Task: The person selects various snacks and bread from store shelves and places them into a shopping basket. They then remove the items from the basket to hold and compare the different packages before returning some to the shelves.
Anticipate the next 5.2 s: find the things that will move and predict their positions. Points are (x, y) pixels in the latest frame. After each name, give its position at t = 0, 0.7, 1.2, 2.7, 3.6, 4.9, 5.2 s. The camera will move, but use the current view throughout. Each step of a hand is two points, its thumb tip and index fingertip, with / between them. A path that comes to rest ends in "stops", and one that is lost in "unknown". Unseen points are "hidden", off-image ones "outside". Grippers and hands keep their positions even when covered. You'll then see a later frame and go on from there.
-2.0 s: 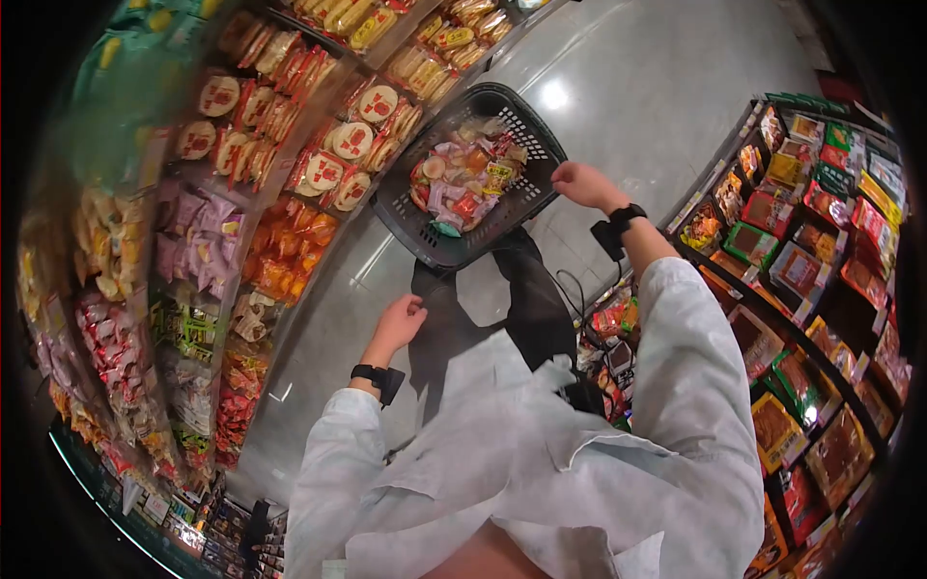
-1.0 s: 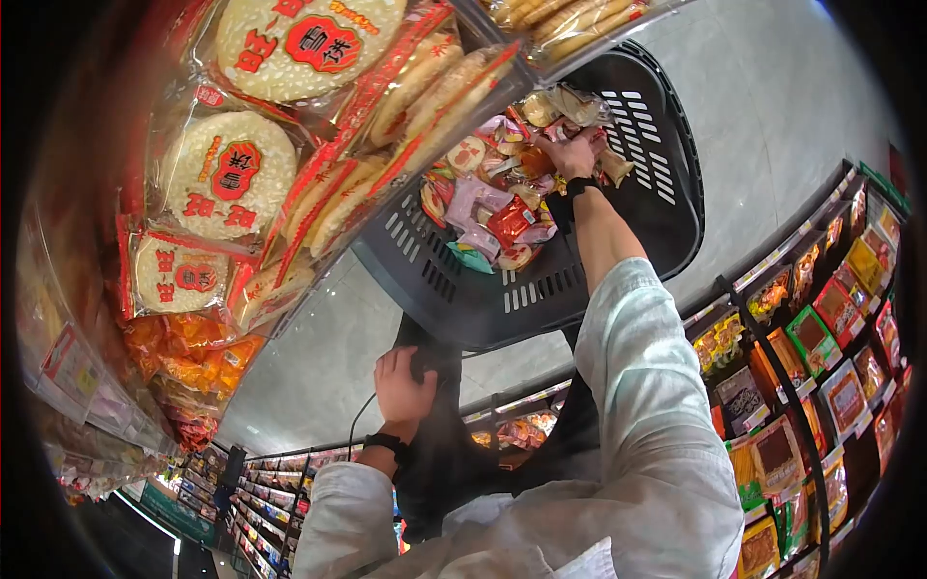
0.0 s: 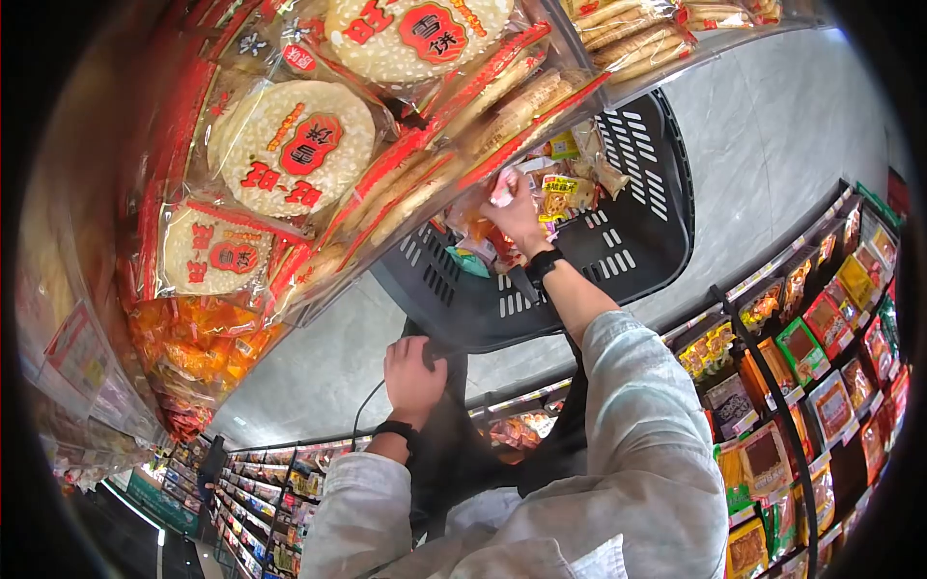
red Chocopai packet: (504, 188) (513, 195) (519, 199) (622, 233) hidden outside outside
red Chocopai packet: (513, 227) (513, 227) (505, 190) (592, 220) hidden outside outside
orange snack packet: hidden hidden (499, 246) (582, 305) hidden outside outside
green and black snack packet: hidden hidden hidden (437, 211) outside hidden hidden
pale purple snack packet: hidden hidden hidden (560, 247) outside outside outside
left hand: (436, 359)/(426, 340) (435, 360)/(425, 340) (441, 371)/(430, 336) (443, 220)/(428, 199) outside outside outside
right hand: (478, 205)/(508, 168) (436, 221)/(462, 175) (492, 217)/(520, 183) (580, 268)/(611, 209) unknown

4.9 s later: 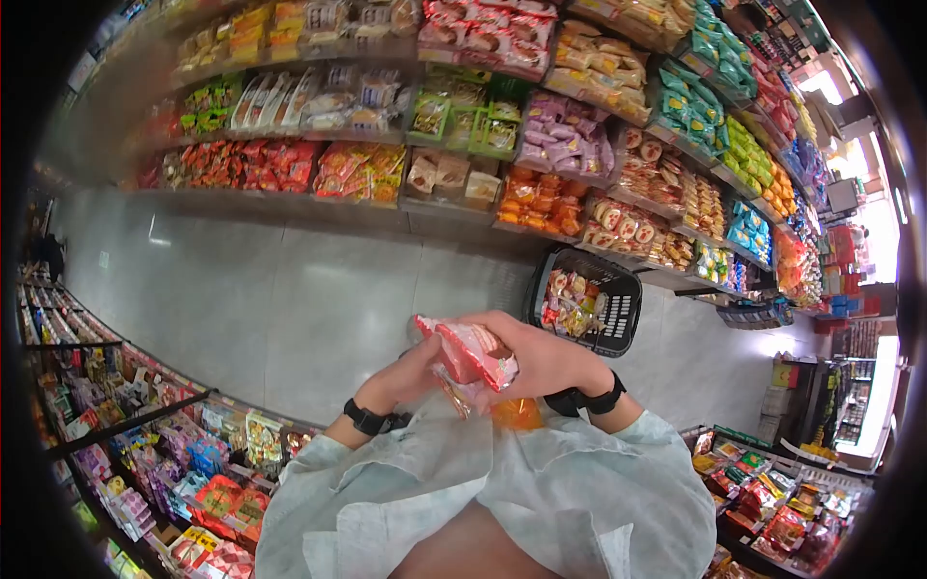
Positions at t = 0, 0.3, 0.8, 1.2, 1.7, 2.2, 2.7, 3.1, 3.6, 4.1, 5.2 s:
red Chocopai packet: (479, 355) (440, 350) (449, 256) (474, 168) (424, 120) (372, 138) (458, 77) (509, 65) (534, 49) stops
red Chocopai packet: (448, 349) (406, 346) (409, 275) (433, 203) (402, 153) (394, 145) (386, 138) (417, 113) (442, 110) (447, 107) (367, 177)
orange snack packet: (517, 411) (469, 400) (475, 279) (503, 177) (429, 184) (364, 202) (390, 167) (432, 138) (466, 130) (471, 128) (369, 189)
green and black snack packet: hidden hidden hidden hidden hidden (394, 200) (432, 156) (471, 133) (498, 123) (502, 121) (407, 211)
pale purple snack packet: (466, 394) (440, 390) (436, 309) (459, 236) (396, 194) hidden hidden hidden hidden hidden hidden
left hand: (435, 331)/(472, 335) (389, 327)/(435, 322) (410, 259)/(430, 247) (427, 193)/(446, 189) (410, 163)/(432, 158) (355, 181)/(397, 173) (375, 157)/(412, 146) (417, 123)/(440, 127) (450, 109)/(459, 127) (457, 105)/(463, 123) (361, 186)/(400, 190)
right hand: (484, 405)/(458, 324) (441, 401)/(406, 314) (465, 281)/(409, 222) (487, 170)/(446, 131) (401, 126)/(408, 78) (338, 143)/(358, 91) (435, 67)/(453, 53) (504, 57)/(534, 33) (548, 42)/(550, 27) (546, 48)/(550, 32) (374, 173)/(388, 155)

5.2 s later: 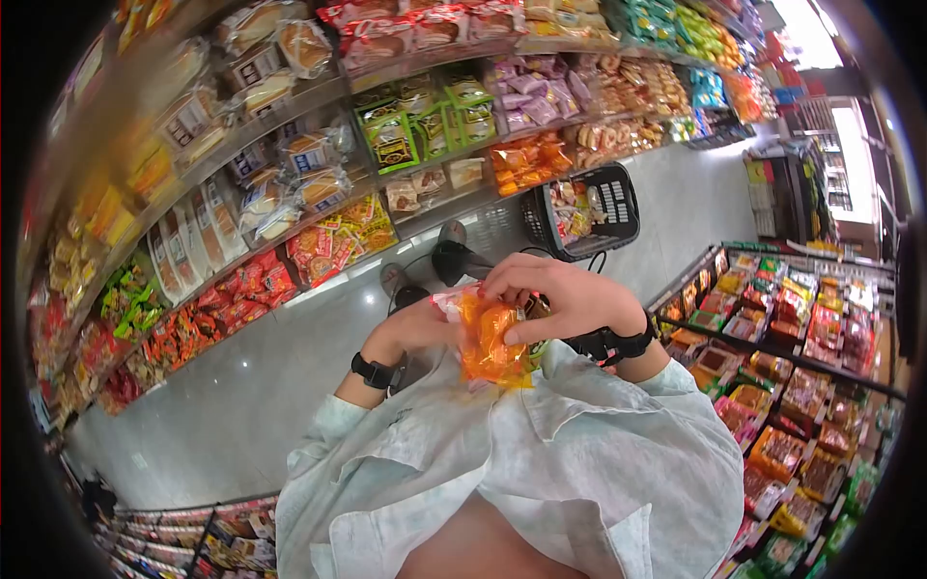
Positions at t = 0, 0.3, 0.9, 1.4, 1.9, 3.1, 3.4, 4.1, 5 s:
red Chocopai packet: (452, 310) (493, 319) (604, 312) (633, 308) (618, 282) (602, 223) (616, 221) (613, 248) (605, 342)
orange snack packet: (492, 340) (532, 335) (647, 315) (687, 283) (675, 218) (549, 153) (543, 157) hidden hidden
green and black snack packet: (535, 330) (558, 360) (640, 334) (661, 319) (647, 287) (617, 204) (625, 199) (635, 226) (634, 318)
pale purple snack packet: hidden hidden hidden (641, 345) (622, 320) (633, 248) (648, 241) (637, 278) (622, 372)
left hand: (470, 335)/(490, 296) (503, 335)/(521, 299) (614, 320)/(606, 292) (641, 309)/(631, 287) (623, 287)/(621, 264) (618, 225)/(581, 212) (635, 217)/(592, 216) (627, 252)/(597, 233) (613, 350)/(606, 311)
right hand: (513, 341)/(493, 298) (553, 334)/(546, 302) (658, 314)/(650, 291) (696, 288)/(686, 267) (678, 230)/(682, 209) (548, 163)/(550, 150) (541, 166)/(541, 159) (610, 163)/(594, 151) (638, 317)/(620, 293)

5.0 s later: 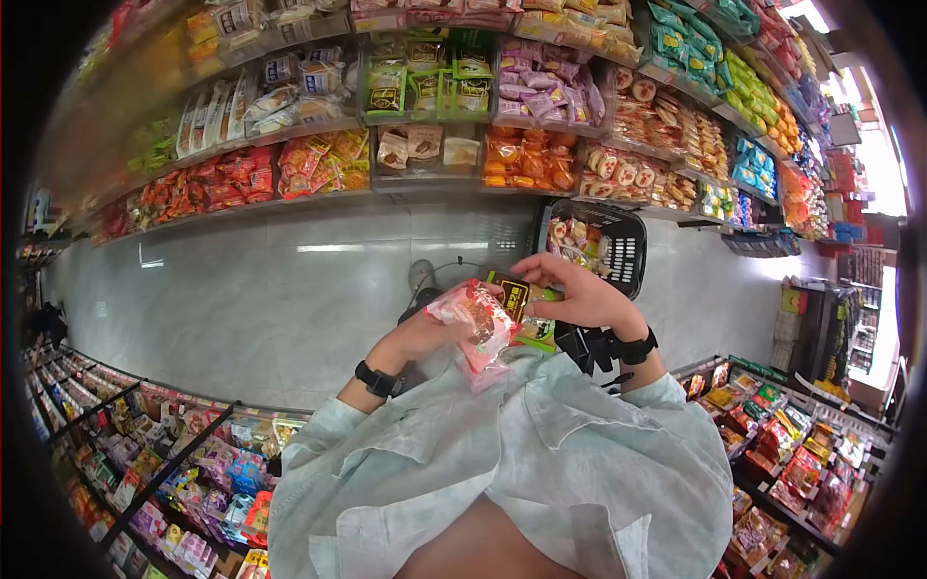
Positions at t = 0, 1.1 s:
red Chocopai packet: (475, 321) (545, 345)
green and black snack packet: (526, 311) (559, 299)
pale purple snack packet: (485, 372) (552, 387)
left hand: (477, 333)/(496, 290) (532, 353)/(536, 324)
right hand: (532, 312)/(518, 272) (566, 290)/(551, 274)

